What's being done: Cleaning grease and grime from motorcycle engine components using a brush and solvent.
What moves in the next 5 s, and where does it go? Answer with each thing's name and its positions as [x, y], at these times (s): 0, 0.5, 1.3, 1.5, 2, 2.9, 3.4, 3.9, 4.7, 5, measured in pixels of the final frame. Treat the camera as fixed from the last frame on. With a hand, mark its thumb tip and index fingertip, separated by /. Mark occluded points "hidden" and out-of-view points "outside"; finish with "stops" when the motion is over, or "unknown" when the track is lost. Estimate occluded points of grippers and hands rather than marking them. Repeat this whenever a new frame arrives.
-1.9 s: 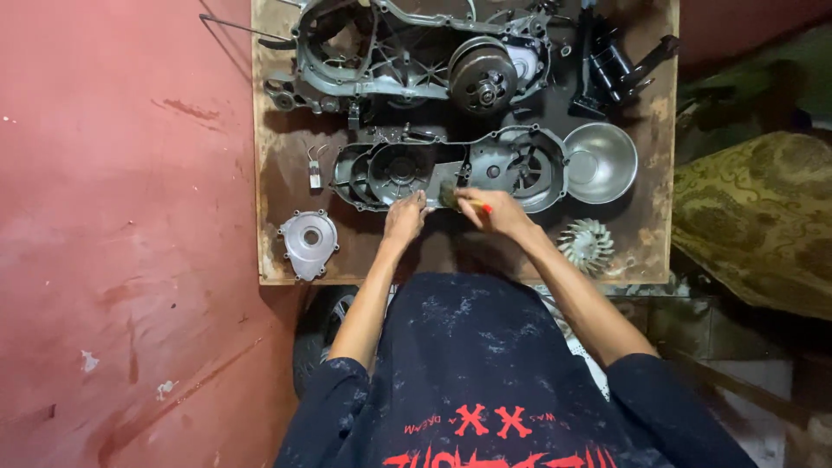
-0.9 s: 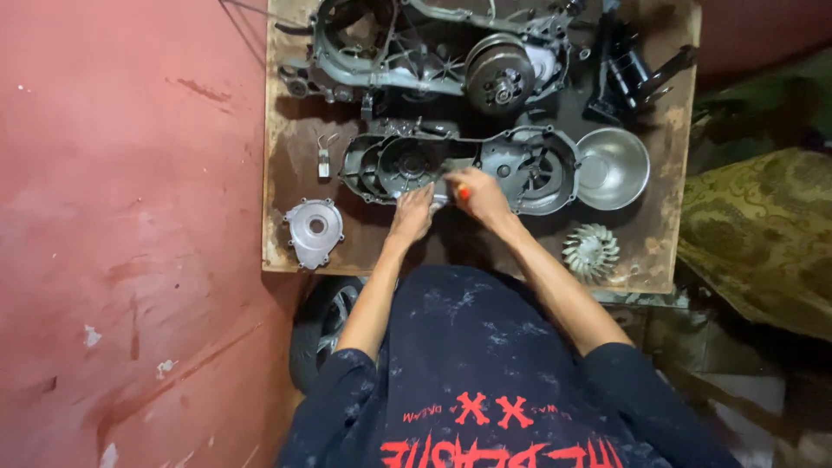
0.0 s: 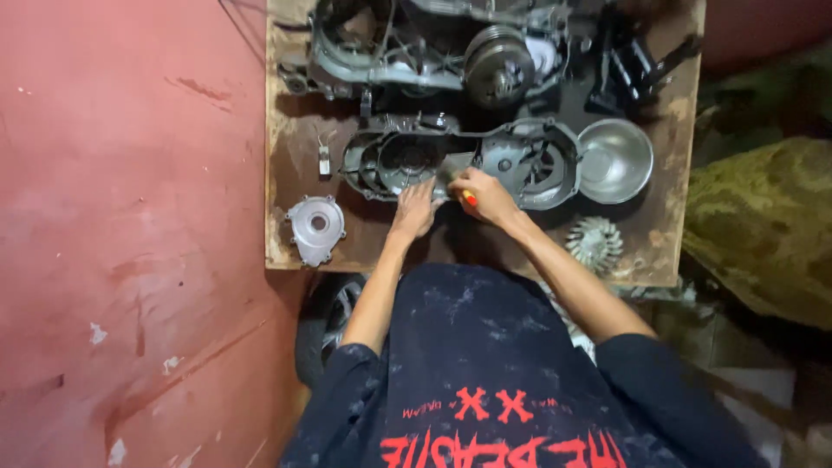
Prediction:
paintbrush with red-tipped yellow handle: [459, 187] [456, 195] [464, 180] [455, 176] [419, 174] [415, 175] [414, 173] [411, 166] [464, 186] [465, 192]
left hand: [439, 206]/[430, 183] [440, 204]/[430, 179] [410, 200]/[364, 148] [409, 201]/[365, 148] [416, 200]/[363, 148] [417, 200]/[368, 151] [419, 201]/[370, 154] [418, 202]/[367, 153] [418, 194]/[380, 136] [445, 198]/[435, 130]
right hand: [460, 193]/[452, 184] [455, 203]/[448, 194] [457, 190]/[449, 185] [452, 184]/[442, 178] [407, 175]/[402, 172] [412, 186]/[400, 175] [401, 169]/[403, 164] [406, 170]/[409, 169] [463, 171]/[463, 177] [466, 190]/[465, 188]

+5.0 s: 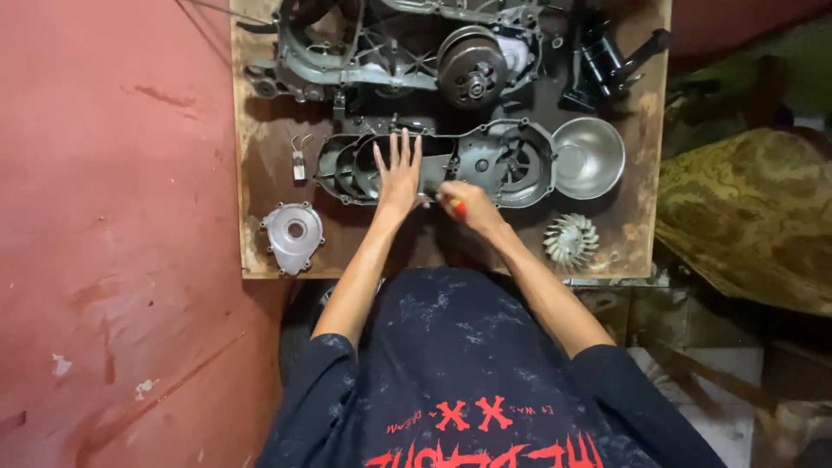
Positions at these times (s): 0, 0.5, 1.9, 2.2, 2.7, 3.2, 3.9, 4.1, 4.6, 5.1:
paintbrush with red-tipped yellow handle: [449, 199] [482, 213] [492, 197] [505, 186] [489, 196] [509, 187] [510, 189] [490, 196] [473, 191] [439, 198]
left hand: [428, 203]/[416, 135] [429, 188]/[426, 136] [436, 198]/[427, 136] [441, 210]/[425, 136] [440, 203]/[428, 135] [437, 212]/[422, 139] [439, 208]/[413, 173] [439, 206]/[413, 176] stops
right hand: [449, 197]/[448, 195] [479, 197]/[483, 194] [488, 190]/[481, 182] [494, 184]/[486, 173] [489, 185]/[482, 175] [502, 173]/[502, 160] [500, 179]/[496, 168] [496, 179]/[489, 175] [470, 178]/[468, 168] [441, 190]/[430, 177]

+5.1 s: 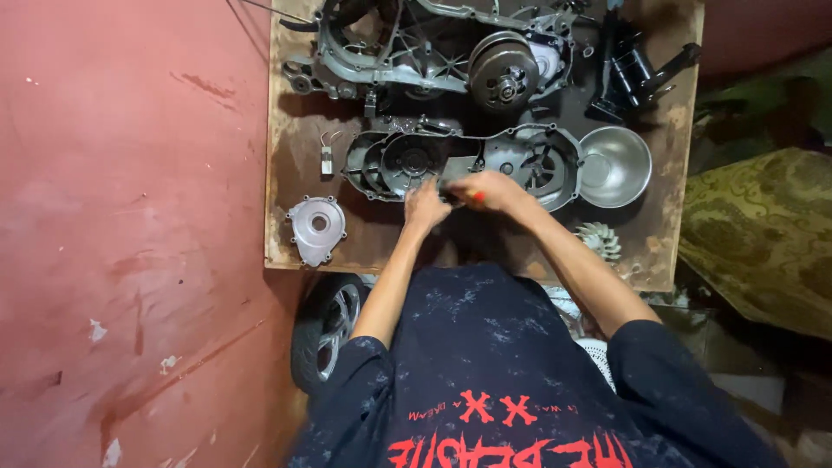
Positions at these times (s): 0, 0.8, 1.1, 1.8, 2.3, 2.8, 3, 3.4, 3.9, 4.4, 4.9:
paintbrush with red-tipped yellow handle: [462, 194] [463, 204] [537, 185] [627, 172] [648, 170] [522, 194] [530, 187] [553, 183] [549, 199] [526, 193] [491, 195]
left hand: [463, 205]/[436, 177] [450, 194]/[440, 172] [461, 201]/[436, 172] [450, 200]/[431, 181] [448, 206]/[421, 177] [457, 205]/[430, 177] [457, 205]/[431, 176] [460, 206]/[432, 176] [459, 206]/[432, 177] [460, 206]/[432, 176] [453, 199]/[430, 172]
right hand: [464, 187]/[453, 173] [462, 199]/[452, 185] [526, 177]/[522, 167] [615, 151]/[612, 147] [639, 146]/[641, 140] [508, 190]/[499, 177] [534, 166]/[535, 153] [537, 175]/[527, 168] [534, 196]/[525, 195] [522, 194]/[518, 189] [485, 191]/[481, 185]

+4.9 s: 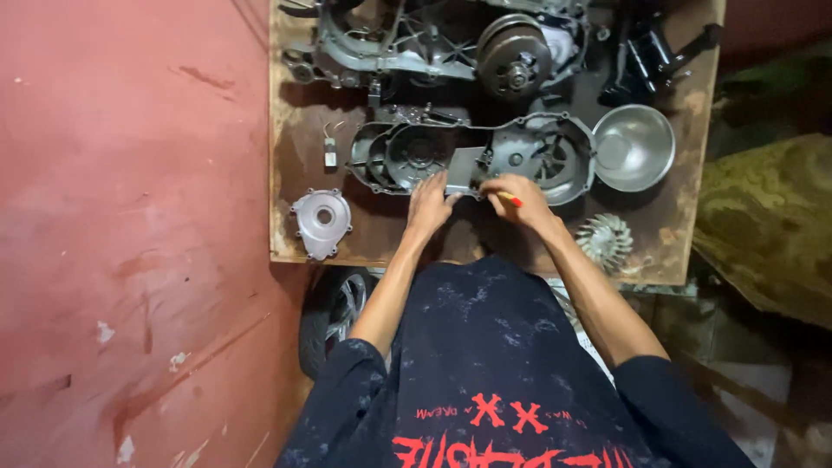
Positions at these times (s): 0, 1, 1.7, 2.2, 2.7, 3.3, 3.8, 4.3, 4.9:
paintbrush with red-tipped yellow handle: [501, 195] [422, 172] [424, 170] [442, 156] [434, 167] [439, 170] [434, 159] [421, 169] [422, 171]
left hand: [461, 196]/[437, 169] [409, 193]/[372, 146] stops
right hand: [494, 191]/[490, 185] [410, 160]/[423, 164] [434, 186]/[419, 180] [417, 165]/[412, 163] [417, 161]/[411, 160] [425, 166]/[416, 165] [413, 166]/[412, 168] [412, 173]/[411, 163] [413, 181]/[408, 169]

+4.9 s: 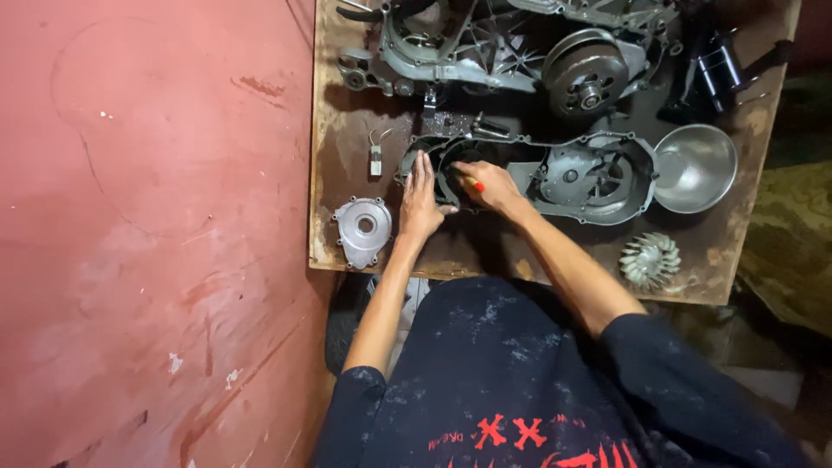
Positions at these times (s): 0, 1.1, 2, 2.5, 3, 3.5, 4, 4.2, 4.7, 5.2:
paintbrush with red-tipped yellow handle: [469, 181] [499, 189] [505, 208] [593, 209] [589, 210] [600, 213] [553, 227] [543, 213] [572, 213] [611, 197]
left hand: [457, 211]/[423, 155] [456, 211]/[423, 153] [456, 212]/[427, 155] [486, 221]/[490, 196] [473, 214]/[502, 196] [484, 209]/[481, 182] stops
right hand: [459, 190]/[454, 177] [483, 199]/[479, 186] [514, 203]/[506, 187] [601, 185]/[603, 174] [572, 201]/[572, 191] [576, 225]/[572, 205] [556, 221]/[551, 211] [540, 205]/[544, 210] [566, 206]/[574, 215] [615, 186]/[605, 188]

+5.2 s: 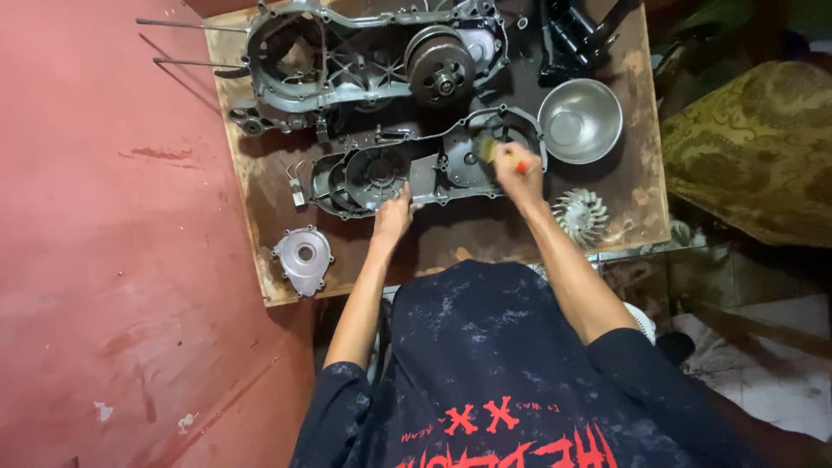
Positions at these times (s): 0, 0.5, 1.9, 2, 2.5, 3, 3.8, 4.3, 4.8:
paintbrush with red-tipped yellow handle: [503, 157] [513, 155] [484, 179] [472, 183] [375, 183] [388, 162] [412, 174] [441, 184] [477, 166]
left hand: [417, 204]/[405, 181] [422, 208]/[409, 186] [399, 199]/[393, 187] [383, 197]/[362, 168] [373, 211]/[329, 171] [374, 211]/[332, 170] [374, 212]/[333, 170] [384, 211]/[338, 164] [433, 204]/[407, 174]
right hand: [500, 146]/[496, 151] [500, 165]/[494, 167] [478, 175]/[474, 165] [463, 180]/[460, 176] [370, 181]/[371, 177] [375, 169]/[379, 169] [402, 182]/[398, 174] [442, 183]/[436, 174] [478, 165]/[470, 157]

